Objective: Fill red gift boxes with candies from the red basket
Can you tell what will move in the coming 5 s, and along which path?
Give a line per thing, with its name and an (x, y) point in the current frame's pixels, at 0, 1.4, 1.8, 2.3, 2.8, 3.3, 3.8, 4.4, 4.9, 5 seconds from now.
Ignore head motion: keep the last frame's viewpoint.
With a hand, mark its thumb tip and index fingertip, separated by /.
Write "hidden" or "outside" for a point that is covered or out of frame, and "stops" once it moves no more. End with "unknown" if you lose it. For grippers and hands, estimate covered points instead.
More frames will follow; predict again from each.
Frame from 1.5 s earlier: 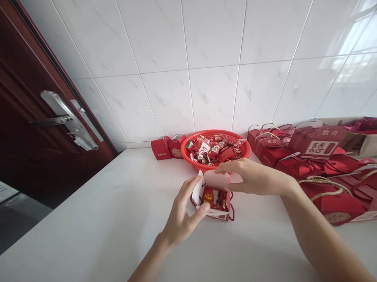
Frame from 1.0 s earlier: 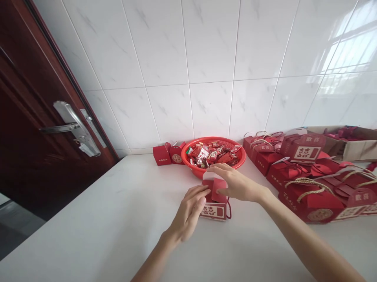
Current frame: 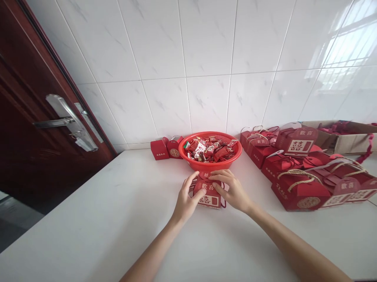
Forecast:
red gift box with cord handles and white label: (208, 193) (209, 195) (209, 195) (209, 198) (208, 200) (207, 200) (210, 199) stops
left hand: (203, 188)/(198, 172) (202, 186)/(197, 175) (190, 183)/(190, 171) (190, 187)/(192, 174) (204, 193)/(198, 171) (200, 187)/(195, 171) (202, 186)/(201, 182) (206, 186)/(201, 184) (201, 184)/(201, 185) (201, 184)/(202, 184)
right hand: (214, 182)/(207, 180) (223, 180)/(222, 179) (216, 188)/(214, 186) (213, 186)/(213, 184) (204, 183)/(211, 189) (202, 178)/(210, 183) (202, 176)/(209, 178) (207, 179)/(209, 178) (207, 169)/(212, 174) (207, 169)/(213, 174)

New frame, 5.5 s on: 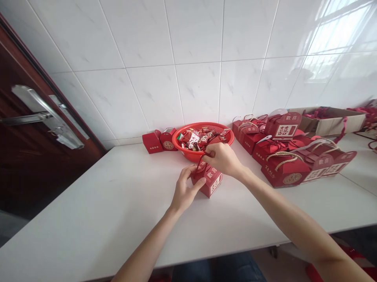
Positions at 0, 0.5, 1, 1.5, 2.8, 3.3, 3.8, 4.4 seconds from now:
red gift box with cord handles and white label: (207, 179) (263, 165) outside hidden (326, 174) stops
small red gift box with round gold emblem: (152, 143) (152, 143) (152, 143) (152, 143) (152, 143) (152, 143) (152, 142) (156, 154)
left hand: (204, 177)/(200, 168) (202, 177)/(204, 175) (214, 189)/(217, 192) (212, 188)/(213, 191) (214, 193)/(218, 195) (192, 181)/(196, 183) (150, 140)/(148, 130) (153, 143)/(153, 146)
right hand: (206, 158)/(213, 160) (279, 130)/(283, 136) outside unknown

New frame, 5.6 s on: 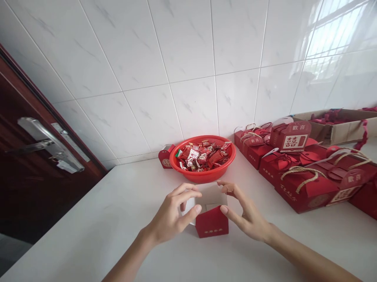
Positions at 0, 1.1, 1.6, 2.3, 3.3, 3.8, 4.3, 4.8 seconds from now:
white and red candy packets: (193, 156) (193, 153) (194, 145) (197, 144) (216, 142) (215, 145) (215, 146) (212, 146)
left hand: (200, 206)/(203, 199) (193, 160)/(189, 158) (193, 147)/(193, 146) (192, 144)/(194, 145) (188, 150)/(192, 150) (195, 150)/(194, 150) (199, 149)/(198, 147) (202, 144)/(204, 142)
right hand: (223, 207)/(221, 195) (228, 193)/(222, 181) (227, 193)/(222, 183) (197, 145)/(199, 145) (215, 139)/(217, 139) (213, 142)/(217, 142) (213, 143)/(216, 142) (210, 141)/(211, 140)

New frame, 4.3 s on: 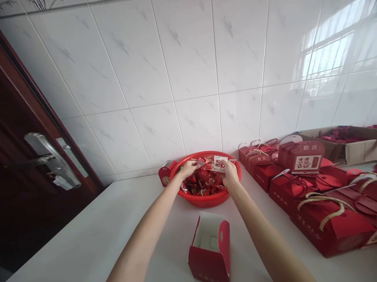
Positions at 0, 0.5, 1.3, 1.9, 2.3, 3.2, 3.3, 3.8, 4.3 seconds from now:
left hand: (203, 166)/(202, 164) (205, 162)/(208, 159) (202, 160)/(202, 162) (208, 166)/(207, 163) (207, 164)/(208, 162) (203, 168)/(203, 172) (203, 172)/(204, 173) (200, 161)/(200, 161) (194, 164)/(199, 162)
right hand: (218, 162)/(221, 161) (215, 159)/(216, 159) (217, 158)/(219, 158) (214, 159)/(216, 158) (210, 160)/(211, 160) (222, 158)/(222, 158) (222, 158)/(222, 158) (221, 158)/(221, 158) (218, 157)/(219, 158)

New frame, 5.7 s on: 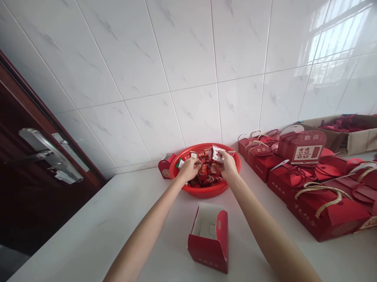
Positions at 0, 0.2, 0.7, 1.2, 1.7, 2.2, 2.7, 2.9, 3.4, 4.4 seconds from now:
white and red candy packets: (218, 155) (217, 155) (213, 157) (211, 161) (217, 172) (216, 177) (192, 192) (195, 206) (190, 206) (210, 223)
small red wrapped candies: (199, 165) (199, 166) (198, 160) (195, 162) (189, 190) hidden hidden hidden hidden hidden
left hand: (199, 165)/(202, 166) (199, 163)/(201, 167) (196, 158)/(200, 160) (197, 157)/(201, 159) (202, 198)/(199, 184) (205, 219)/(209, 220) unknown
right hand: (217, 151)/(218, 152) (216, 151)/(217, 153) (213, 153)/(214, 154) (208, 155)/(210, 159) (213, 163)/(212, 165) (210, 168)/(216, 173) (186, 191)/(197, 191) (189, 206)/(200, 206) (185, 201)/(189, 205) (207, 220)/(203, 219)

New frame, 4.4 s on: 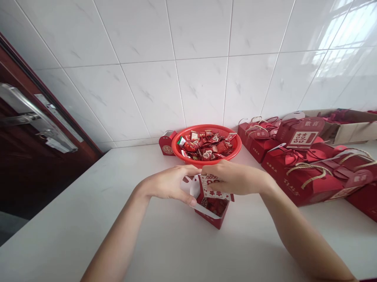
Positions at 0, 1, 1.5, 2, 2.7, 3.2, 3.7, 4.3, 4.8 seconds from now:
small red gift box with round gold emblem: (212, 205) (211, 205) (212, 201) (220, 195) (221, 197) (222, 198) (225, 195) (232, 193) (237, 192)
white and red candy packets: (214, 187) (209, 202) (213, 197) hidden hidden hidden hidden hidden hidden
left hand: (198, 205)/(210, 175) (199, 206)/(205, 171) (201, 201)/(204, 177) (210, 188)/(205, 179) (218, 194)/(222, 177) (228, 205)/(220, 184) (229, 205)/(219, 179) (225, 212)/(217, 174) (223, 214)/(220, 187)
right hand: (212, 185)/(208, 184) (215, 196)/(223, 205) (219, 195)/(227, 195) (231, 179)/(226, 174) (228, 184)/(226, 178) (230, 184)/(230, 187) (226, 184)/(226, 181) (231, 181)/(235, 185) (240, 179)/(236, 184)

